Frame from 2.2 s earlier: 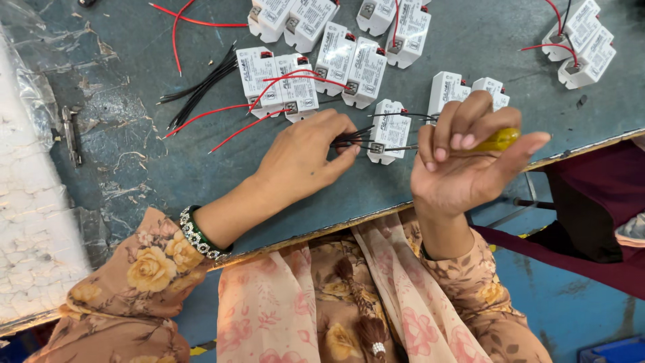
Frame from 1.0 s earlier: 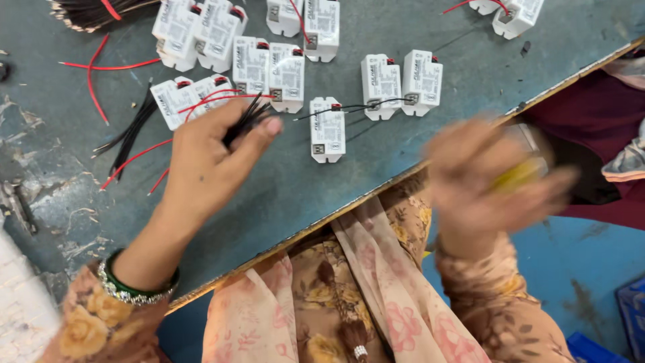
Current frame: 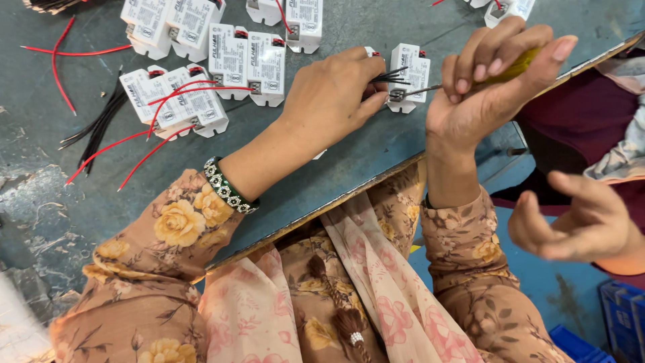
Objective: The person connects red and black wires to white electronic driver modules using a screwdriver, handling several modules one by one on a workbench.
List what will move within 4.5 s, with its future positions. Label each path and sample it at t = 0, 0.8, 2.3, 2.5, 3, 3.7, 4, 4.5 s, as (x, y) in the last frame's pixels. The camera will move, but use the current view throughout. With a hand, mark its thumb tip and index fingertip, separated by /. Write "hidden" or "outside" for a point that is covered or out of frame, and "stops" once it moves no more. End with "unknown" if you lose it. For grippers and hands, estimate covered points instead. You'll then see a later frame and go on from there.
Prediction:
yellow-handled screwdriver: (486, 75) (501, 84) (460, 92) (452, 91) (439, 102) (451, 93) (439, 95) (433, 99)
small bunch of black wires: (383, 78) (383, 75) (347, 90) (348, 91) (351, 93) (350, 92) (351, 92) (356, 92)
left hand: (383, 96)/(374, 83) (384, 92)/(373, 74) (354, 104)/(338, 87) (355, 106)/(338, 88) (354, 106)/(338, 92) stops
right hand: (570, 56)/(497, 72) (600, 68)/(512, 85) (551, 76)/(468, 95) (540, 75)/(463, 94) (524, 86)/(450, 100) (537, 77)/(461, 93) (514, 83)/(451, 91) (500, 88)/(444, 96)

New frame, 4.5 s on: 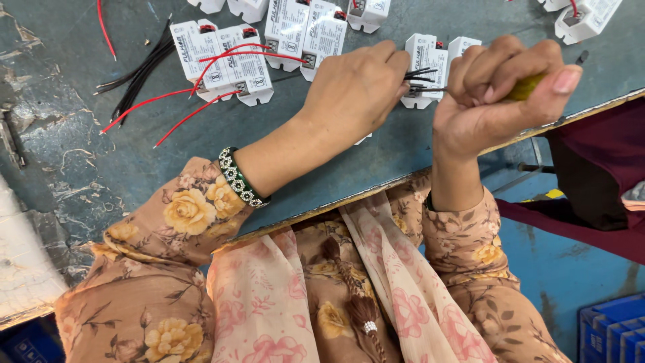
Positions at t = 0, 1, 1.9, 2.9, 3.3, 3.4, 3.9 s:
yellow-handled screwdriver: (499, 88) (562, 56) (543, 51) (576, 100) (469, 117) (464, 114) (453, 116)
small bunch of black wires: (410, 76) (433, 62) (439, 67) (320, 86) (313, 120) (316, 120) (321, 122)
left hand: (405, 88)/(394, 75) (432, 70)/(425, 62) (433, 77)/(428, 67) (340, 94)/(338, 81) (326, 135)/(317, 120) (328, 134)/(319, 120) (332, 133)/(322, 120)
right hand: (578, 81)/(507, 87) outside/(578, 57) (639, 21)/(549, 53) outside/(570, 106) (560, 98)/(473, 128) (558, 94)/(471, 126) (542, 97)/(461, 126)

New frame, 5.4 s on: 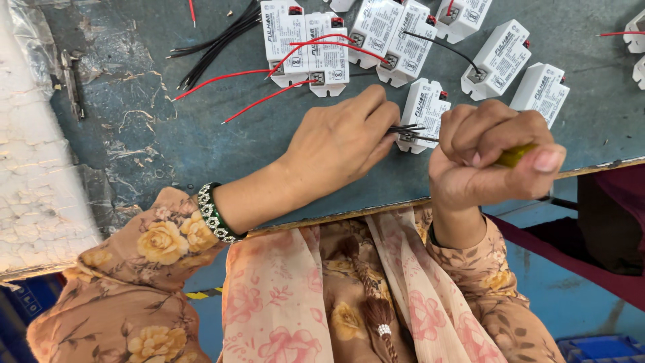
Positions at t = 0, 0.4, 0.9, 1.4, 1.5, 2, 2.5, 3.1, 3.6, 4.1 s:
yellow-handled screwdriver: (494, 151) (566, 135) (520, 133) (600, 150) (616, 167) (564, 163) (545, 168) (567, 161) (479, 147) (490, 137)
small bunch of black wires: (399, 130) (384, 118) (344, 69) (344, 43) (319, 38) (146, 49) (191, 30) (191, 11) hidden hidden
left hand: (395, 140)/(385, 123) (394, 126)/(385, 114) (352, 77)/(343, 75) (351, 55)/(345, 39) (327, 47)/(320, 36) (162, 46)/(157, 42) (194, 40)/(180, 27) (199, 27)/(184, 12) outside outside
right hand: (565, 155)/(497, 155) outside/(567, 144) (616, 131)/(528, 143) outside/(600, 158) outside/(621, 176) (609, 158)/(588, 178) (606, 159)/(580, 178) (630, 149)/(561, 161) (455, 130)/(475, 140) (467, 121)/(487, 135)

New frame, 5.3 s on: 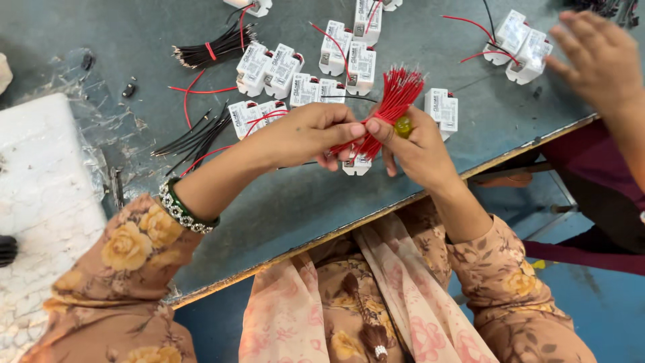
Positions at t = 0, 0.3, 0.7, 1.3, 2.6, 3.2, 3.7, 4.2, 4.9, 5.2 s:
yellow-handled screwdriver: (403, 126) (400, 124) (396, 119) (395, 121) (292, 14) (442, 135) (408, 157) (399, 160) (422, 170) (509, 179)
banded bundle of red wires: (383, 115) (382, 114) (381, 108) (379, 112) (189, 62) stops
loose bunch of red wires: hidden hidden hidden hidden (117, 150) (128, 87) (168, 100) (178, 97) (210, 96) (210, 96)
small bunch of a few red wires: hidden hidden hidden hidden hidden hidden hidden hidden (136, 71) (330, 172)
left hand: (367, 133)/(354, 146) (356, 137)/(341, 133) (373, 140)/(368, 147) (369, 142)/(370, 155) (167, 168)/(187, 179) (173, 93)/(162, 84) (192, 111)/(169, 90) (182, 98)/(175, 90) (137, 59)/(151, 71) (319, 179)/(324, 177)
right hand: (374, 120)/(371, 121) (363, 133)/(369, 130) (363, 119)/(366, 122) (362, 121)/(369, 124) (267, 28)/(270, 28) (506, 87)/(431, 99) (463, 124)/(404, 137) (450, 122)/(394, 133) (481, 141)/(421, 153) (575, 145)/(507, 164)

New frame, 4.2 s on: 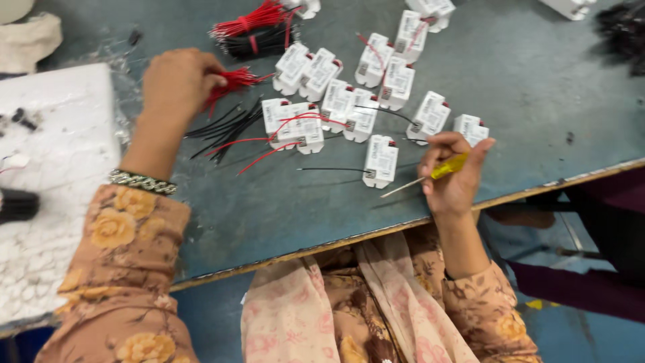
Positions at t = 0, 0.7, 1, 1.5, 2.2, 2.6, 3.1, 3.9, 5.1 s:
yellow-handled screwdriver: (433, 174) (457, 189) (550, 214) (486, 175) (566, 214) (540, 194) (507, 200) (499, 196) (475, 204)
white driver module: (470, 133) (470, 133) (470, 133) (458, 156) (429, 179) stops
loose bunch of red wires: (228, 83) (218, 111) stops
small bunch of a few red wires: hidden (183, 46) (365, 178) (392, 164) (392, 205) (409, 200) (398, 183) stops
left hand: (222, 77)/(215, 69) (186, 34)/(197, 48) (355, 186)/(357, 182) (380, 174)/(385, 167) (388, 209)/(388, 195) (405, 205)/(401, 196) (401, 187)/(393, 179) (392, 190)/(388, 177) (395, 190)/(388, 177)
right hand: (496, 145)/(433, 146) (528, 171)/(459, 171) (630, 193)/(549, 198) (459, 163)/(463, 134) (642, 224)/(567, 208) (602, 192)/(551, 202) (591, 203)/(544, 190) (598, 200)/(533, 207) (537, 186)/(492, 216)

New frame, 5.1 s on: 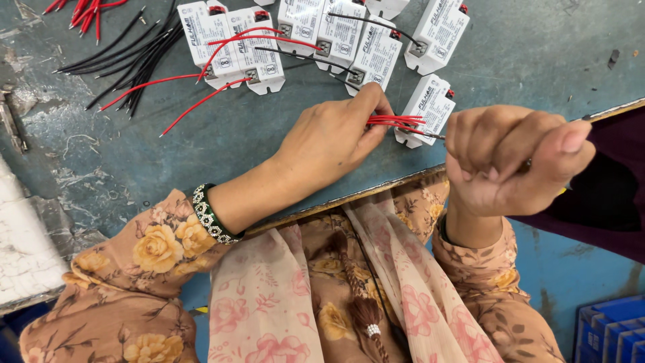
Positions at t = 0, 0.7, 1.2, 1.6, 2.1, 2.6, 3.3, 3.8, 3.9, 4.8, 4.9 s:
yellow-handled screwdriver: (494, 153) (584, 100) (605, 74) (482, 92) (577, 172) (523, 170) (498, 181) (548, 127) (592, 76) (513, 127) (570, 162)
white driver module: (436, 35) (436, 35) (436, 35) (443, 66) (423, 117) (423, 117) (423, 117) (449, 92) (506, 33) hidden hidden
white driver module: (425, 110) (425, 110) outside hidden hidden hidden hidden hidden hidden hidden hidden
small bunch of a few red wires: (391, 121) (379, 102) (361, 85) (359, 99) (372, 114) (377, 115) (384, 116) (361, 95) (338, 88) (342, 103) (343, 102)
left hand: (386, 128)/(377, 110) (381, 112)/(368, 109) (360, 88)/(354, 82) (368, 116)/(356, 98) (380, 130)/(370, 117) (380, 130)/(371, 113) (385, 131)/(376, 114) (363, 100)/(350, 99) (347, 96)/(333, 96) (347, 114)/(336, 97) (345, 113)/(334, 97)
right hand: (592, 137)/(513, 169) (494, 120)/(530, 79) (505, 82)/(579, 11) (418, 102)/(455, 23) outside/(601, 187) outside/(529, 192) (602, 169)/(506, 200) outside/(574, 141) outside/(607, 76) (443, 117)/(468, 97) outside/(571, 156)

